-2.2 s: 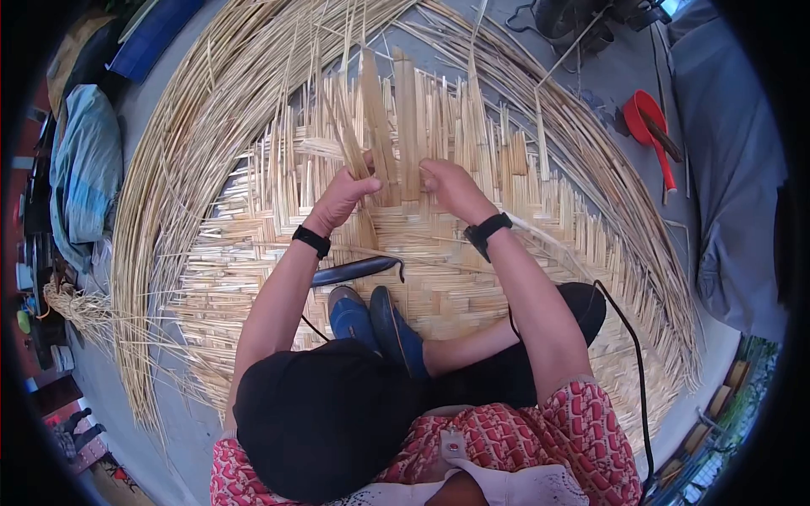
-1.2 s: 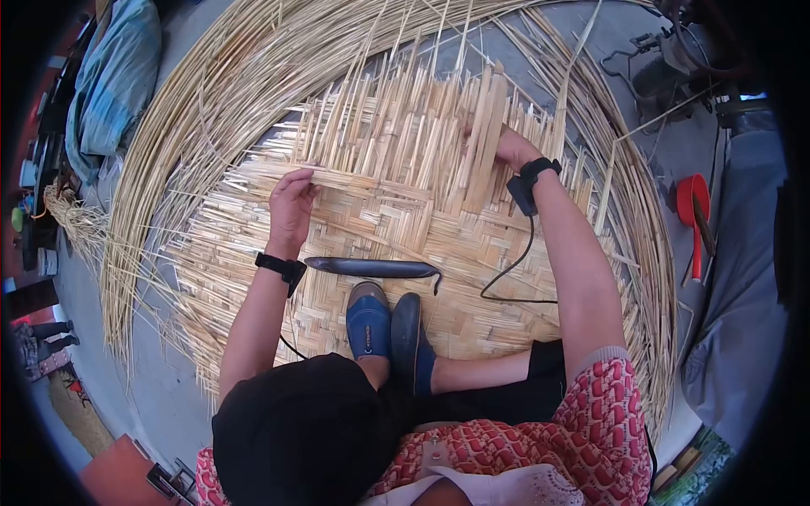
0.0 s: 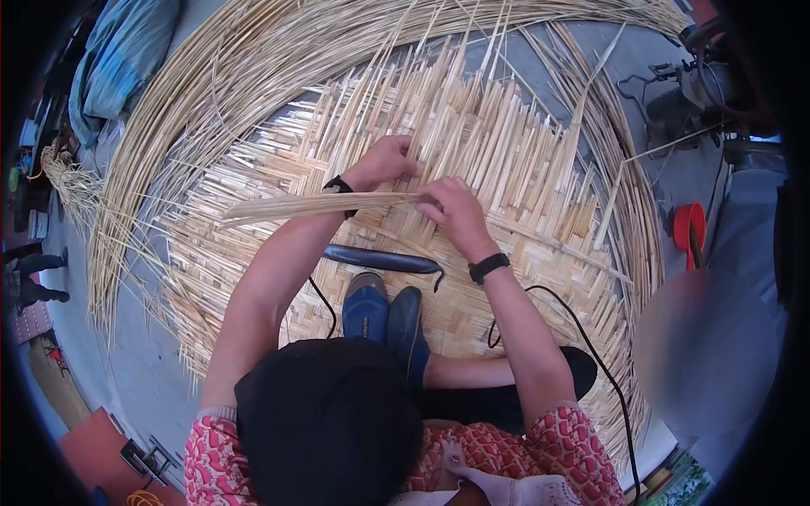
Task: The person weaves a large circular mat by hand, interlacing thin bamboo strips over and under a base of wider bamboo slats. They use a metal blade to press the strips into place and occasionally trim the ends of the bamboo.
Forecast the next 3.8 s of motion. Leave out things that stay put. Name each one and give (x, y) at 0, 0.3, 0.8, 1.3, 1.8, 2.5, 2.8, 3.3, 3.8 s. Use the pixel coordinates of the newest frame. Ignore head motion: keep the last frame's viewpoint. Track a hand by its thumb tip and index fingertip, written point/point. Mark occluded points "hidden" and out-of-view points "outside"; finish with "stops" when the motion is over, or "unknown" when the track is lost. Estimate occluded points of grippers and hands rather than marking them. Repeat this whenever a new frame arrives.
wide flat bamboo strip: (411, 197) (430, 188) (429, 185) (438, 178) (388, 176) (365, 176) (372, 182) (392, 166) (388, 163)
left hand: (418, 172)/(422, 160) (418, 169)/(422, 152) (391, 159)/(397, 147) (353, 149)/(359, 141) (354, 158)/(357, 151) (342, 139)/(345, 140) (364, 140)/(360, 126) (365, 157)/(371, 141) (375, 152)/(364, 140)
right hand: (422, 206)/(425, 199) (431, 196)/(437, 195) (516, 197)/(519, 198) (508, 217)/(516, 214) (499, 230)/(506, 221) (371, 186)/(374, 171) (378, 187)/(382, 184) (385, 169)/(392, 169) (384, 167)/(392, 171)

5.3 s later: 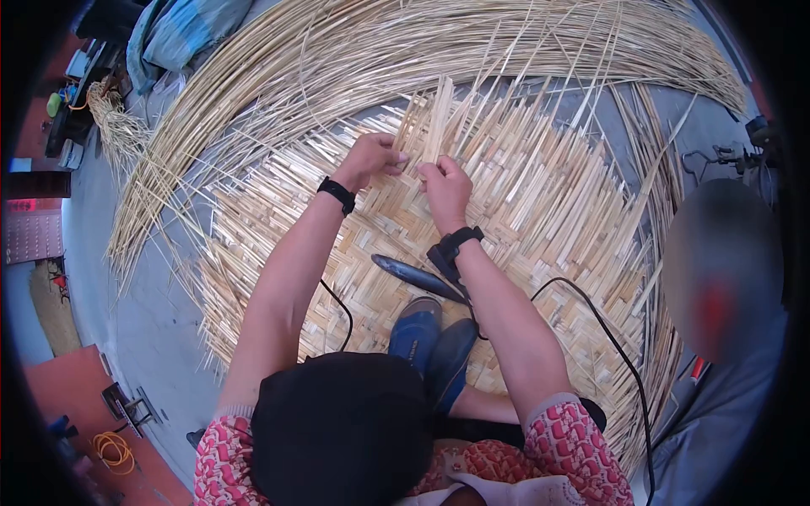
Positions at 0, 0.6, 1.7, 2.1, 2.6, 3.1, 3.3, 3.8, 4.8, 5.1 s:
wide flat bamboo strip: (428, 164) (465, 221) (583, 281) (565, 246) (556, 246) (560, 268) (575, 278) (584, 294) (604, 272) (579, 287)
left hand: (407, 158)/(409, 153) (375, 149)/(379, 144) (575, 287)/(583, 274) (576, 270)/(572, 264) (572, 266)/(567, 261) (574, 281)/(580, 276) (573, 277)/(574, 272) (593, 289)/(592, 271) (633, 286)/(614, 296) (617, 286)/(609, 276)
right hand: (419, 168)/(420, 170) (468, 229)/(475, 206) (601, 308)/(605, 295) (597, 262)/(591, 256) (599, 267)/(599, 257) (593, 307)/(604, 290) (607, 299)/(617, 287) (617, 336)/(620, 335) (630, 298)/(630, 284) (629, 314)/(632, 308)

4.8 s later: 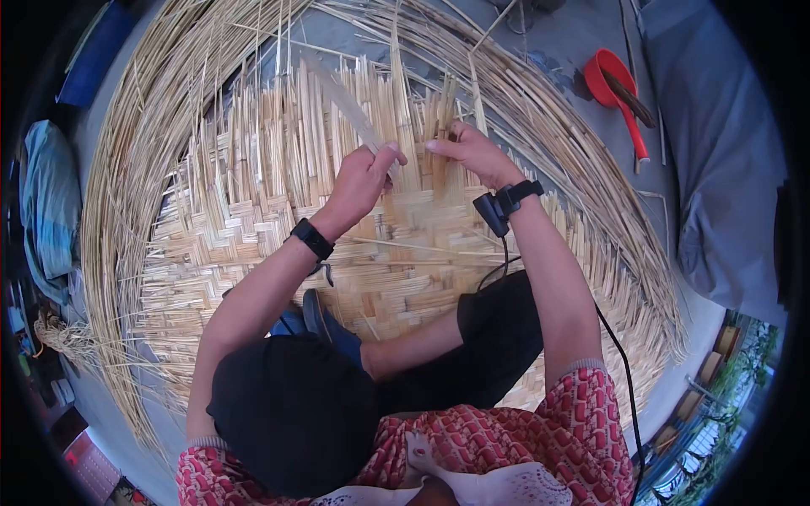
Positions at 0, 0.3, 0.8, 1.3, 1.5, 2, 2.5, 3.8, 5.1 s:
wide flat bamboo strip: (380, 154) (384, 186) (411, 183) (445, 192) (446, 193) (440, 185) hidden hidden hidden
long tapered bamboo strip: (424, 249) (424, 249) (424, 249) (424, 249) (424, 249) (424, 249) (424, 249) (314, 218) (656, 310)
left hand: (394, 141)/(402, 165) (399, 153)/(395, 151) (399, 210)/(414, 175) (450, 208)/(459, 205) (451, 205)/(460, 202) (462, 181)/(463, 170) (319, 233)/(322, 216) (224, 228)/(222, 232) (272, 194)/(271, 196)
right hand: (426, 151)/(427, 137) (448, 164)/(458, 154) (502, 190)/(507, 188) (504, 131)/(498, 139) (498, 147)/(490, 145) (477, 171)/(478, 161) (462, 203)/(472, 195) (352, 285)/(358, 277) (605, 339)/(603, 324)

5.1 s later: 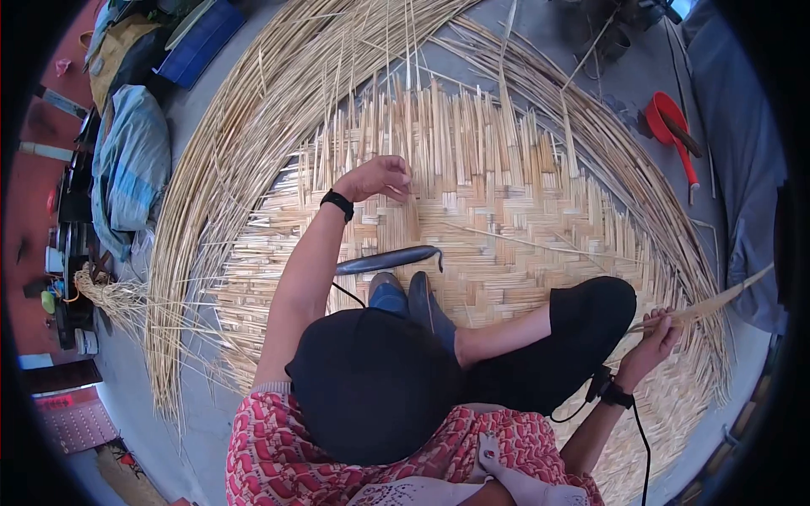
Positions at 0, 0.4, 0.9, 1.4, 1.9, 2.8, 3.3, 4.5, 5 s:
long tapered bamboo strip: (709, 305) (633, 173) (520, 96) (507, 80) (503, 78) (401, 149) (406, 144) (412, 190) (453, 192)
left hand: (410, 177)/(408, 179) (415, 175)/(413, 167) (421, 164)/(416, 160) (435, 149)/(435, 148) (427, 107)/(449, 120) (353, 137)/(361, 137) (392, 124)/(393, 130) (389, 184)/(387, 179) (491, 187)/(501, 182)
right hand: (671, 320)/(668, 310) (599, 207)/(593, 200) (494, 151)/(499, 150) (480, 145)/(478, 144) (482, 136)/(474, 127) (481, 152)/(478, 151) (487, 156)/(481, 151) (500, 187)/(505, 182) (554, 158)/(551, 168)

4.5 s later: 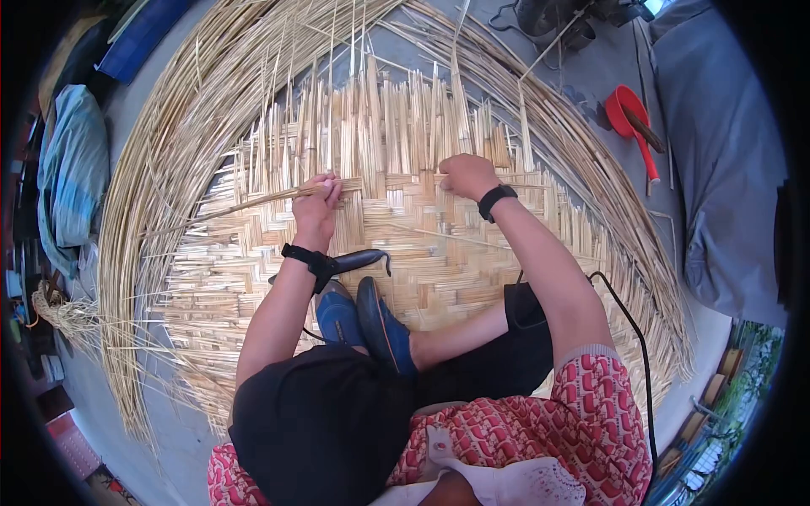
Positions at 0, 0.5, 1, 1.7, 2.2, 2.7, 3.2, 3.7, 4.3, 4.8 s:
long tapered bamboo strip: (354, 187) (407, 184) (415, 180) (409, 182) (394, 180) (439, 183) (449, 180) (414, 179) (346, 182) (343, 180)
left hand: (329, 184)/(327, 179) (441, 186)/(452, 179) (450, 170)/(448, 170) (442, 169)/(424, 152) (434, 217)/(408, 175) (496, 183)/(504, 178) (505, 185)/(505, 181) (504, 172)/(499, 173) (301, 186)/(301, 183) (318, 167)/(321, 160)
right hand: (450, 185)/(456, 179) (512, 157)/(508, 166) (472, 153)/(472, 147) (528, 171)/(532, 154) (494, 179)/(505, 185) (544, 172)/(547, 179) (524, 162)/(522, 156) (525, 173)/(524, 167) (529, 146)/(529, 151) (454, 207)/(467, 172)

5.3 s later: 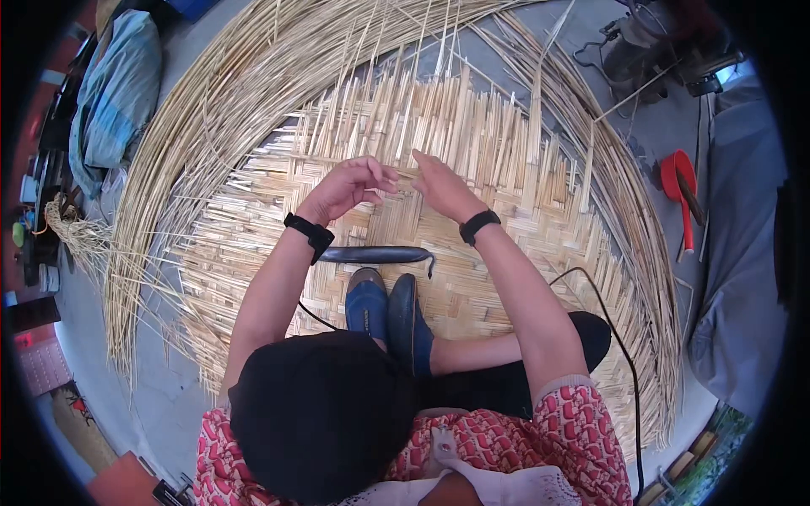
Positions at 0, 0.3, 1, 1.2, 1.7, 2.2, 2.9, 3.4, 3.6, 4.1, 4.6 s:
long tapered bamboo strip: (399, 173) (390, 180) (428, 163) (405, 159) (391, 168) (357, 162) (364, 174) (383, 162) (374, 158) (362, 155) (359, 150)
left hand: (371, 179)/(378, 173) (388, 162)/(392, 164) (408, 151)/(409, 143) (401, 153)/(409, 143) (374, 155)/(381, 151) (318, 135)/(327, 127) (338, 144)/(337, 139) (357, 155)/(357, 142) (360, 159)/(364, 143) (330, 134)/(335, 126) (323, 142)/(322, 133)
right hand: (416, 180)/(416, 157) (413, 180)/(416, 174) (421, 179)/(425, 175) (412, 168)/(415, 165) (421, 189)/(412, 171) (369, 170)/(367, 164) (375, 173)/(373, 169) (380, 157)/(383, 161) (375, 162)/(378, 161) (373, 160)/(375, 156) (376, 154)/(375, 153)

